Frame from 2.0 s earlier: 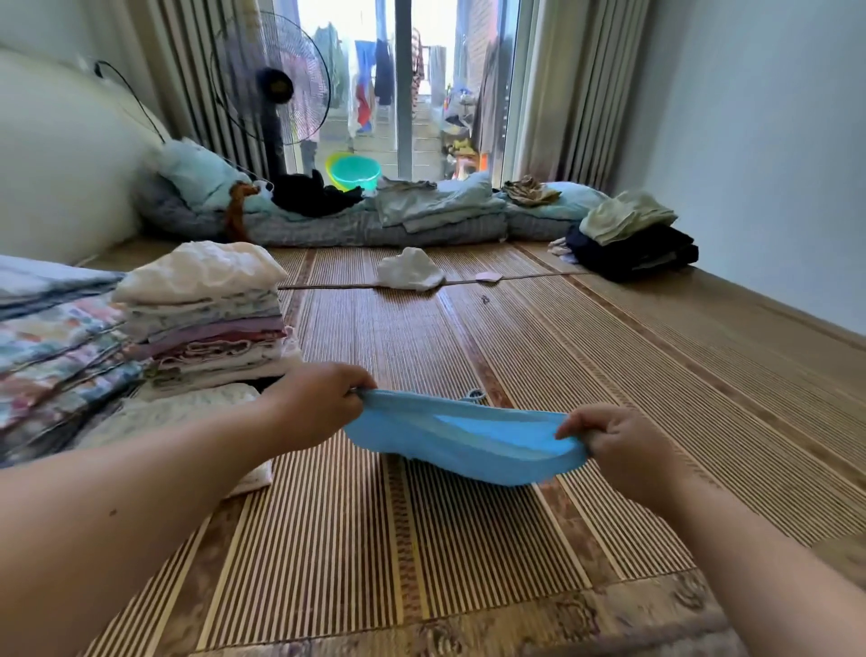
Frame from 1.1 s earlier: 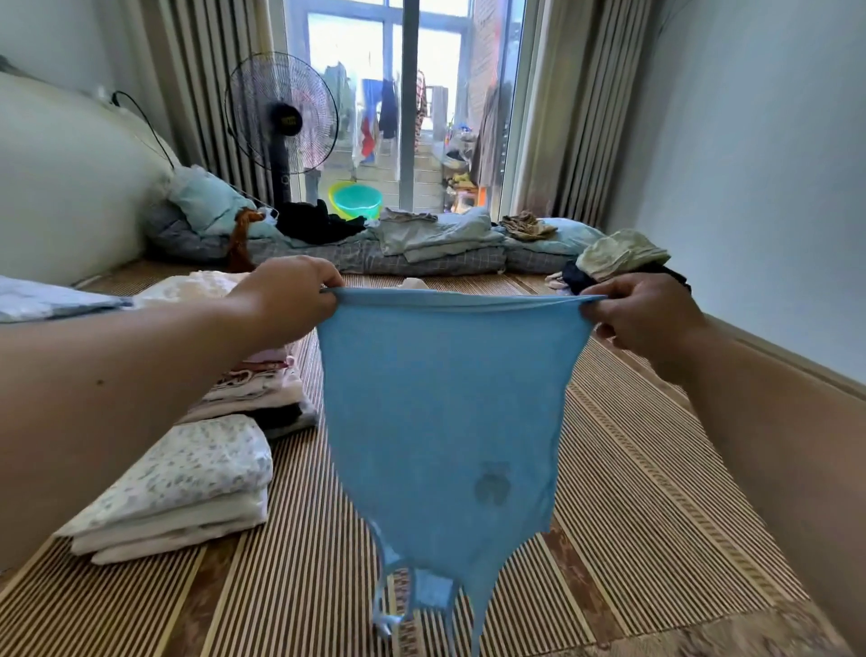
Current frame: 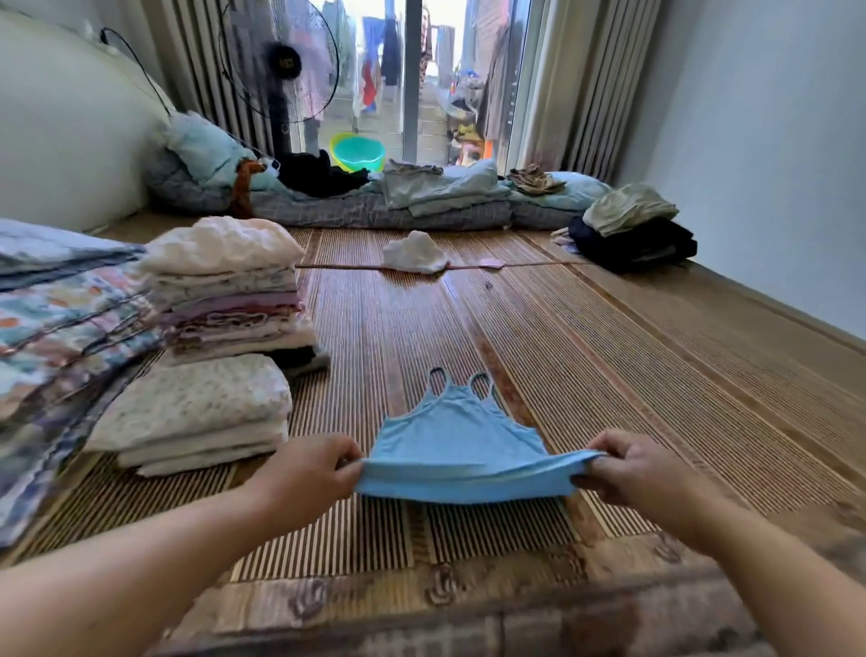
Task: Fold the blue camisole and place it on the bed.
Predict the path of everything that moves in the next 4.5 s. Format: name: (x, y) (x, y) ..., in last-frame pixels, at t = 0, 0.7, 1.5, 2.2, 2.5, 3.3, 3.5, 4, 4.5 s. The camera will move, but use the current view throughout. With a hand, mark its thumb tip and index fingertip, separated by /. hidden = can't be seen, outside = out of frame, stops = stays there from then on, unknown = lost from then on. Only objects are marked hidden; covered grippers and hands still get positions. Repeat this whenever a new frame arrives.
light blue camisole: (463, 454) (472, 487) (467, 443) (472, 431) (468, 444) (477, 461) (488, 453) (446, 424) (407, 386)
left hand: (366, 463)/(357, 477) (369, 482)/(379, 502) (410, 413)/(410, 392) (387, 424)/(390, 444) (424, 379)/(430, 383) (479, 417)/(470, 376) (463, 401)/(459, 392) (436, 391)/(445, 361) (315, 410)/(343, 382)
right hand: (585, 466)/(581, 470) (604, 495)/(608, 509) (522, 388)/(519, 386) (552, 427)/(548, 443) (531, 369)/(519, 380) (509, 399)/(483, 393) (528, 412)/(500, 389) (420, 351)/(421, 373) (430, 306)/(430, 324)

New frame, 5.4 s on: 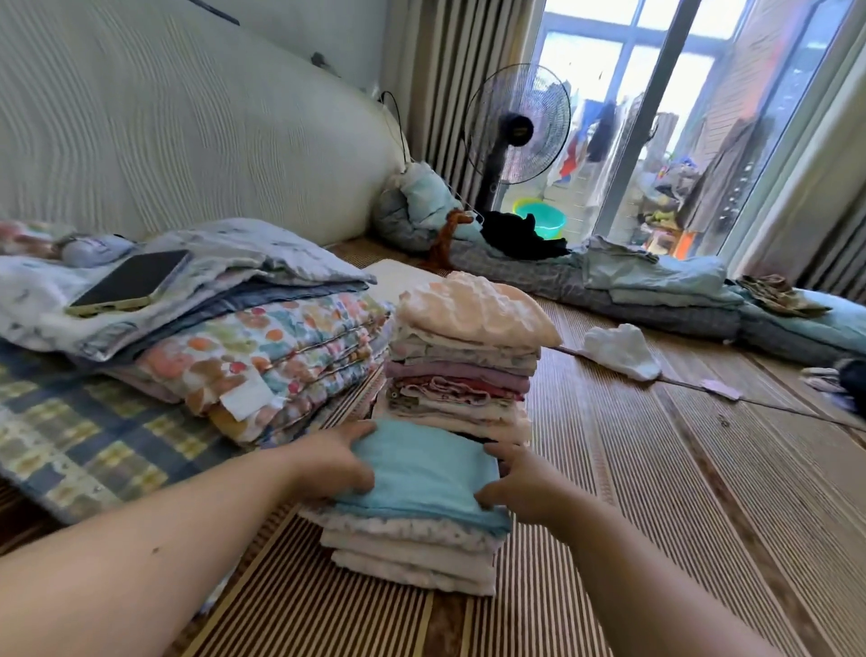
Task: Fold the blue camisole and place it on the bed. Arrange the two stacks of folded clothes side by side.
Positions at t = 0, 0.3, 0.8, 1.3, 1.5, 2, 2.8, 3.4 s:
light blue camisole: (426, 474) (427, 470) (405, 467) stops
left hand: (372, 478)/(380, 417) (388, 471)/(376, 414) outside/(603, 618) outside/(569, 613) outside/(548, 618) (662, 172)/(652, 143) (480, 265)/(445, 253) (445, 348)/(436, 391)
right hand: (474, 501)/(480, 445) (500, 491)/(506, 440) outside outside/(561, 595) (548, 654)/(552, 572) (670, 200)/(640, 172) (495, 260)/(523, 266) (473, 368)/(483, 386)

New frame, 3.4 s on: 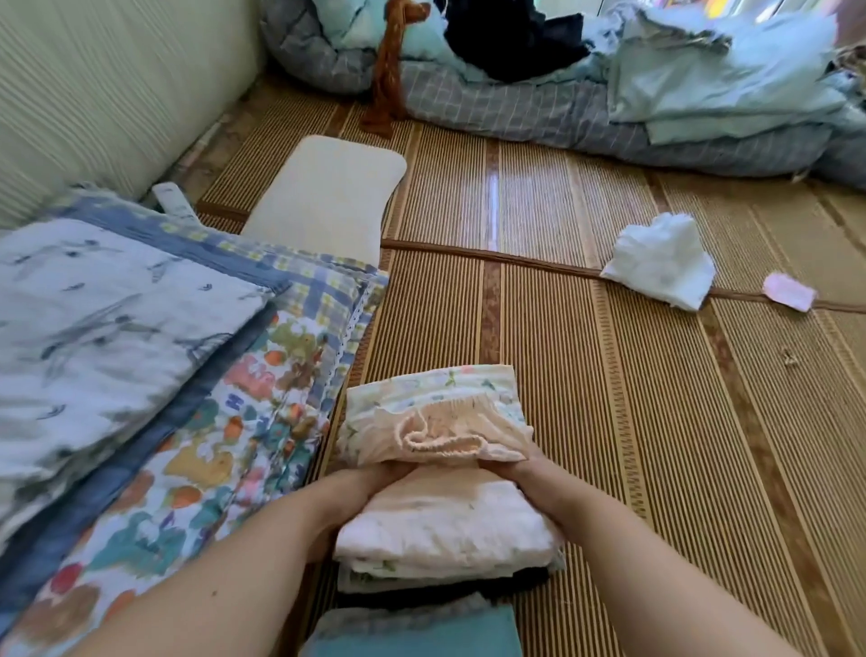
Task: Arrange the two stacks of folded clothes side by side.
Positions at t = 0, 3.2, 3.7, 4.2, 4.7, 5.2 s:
tall multicolored stack of folded clothes: (444, 488) hidden outside outside outside outside

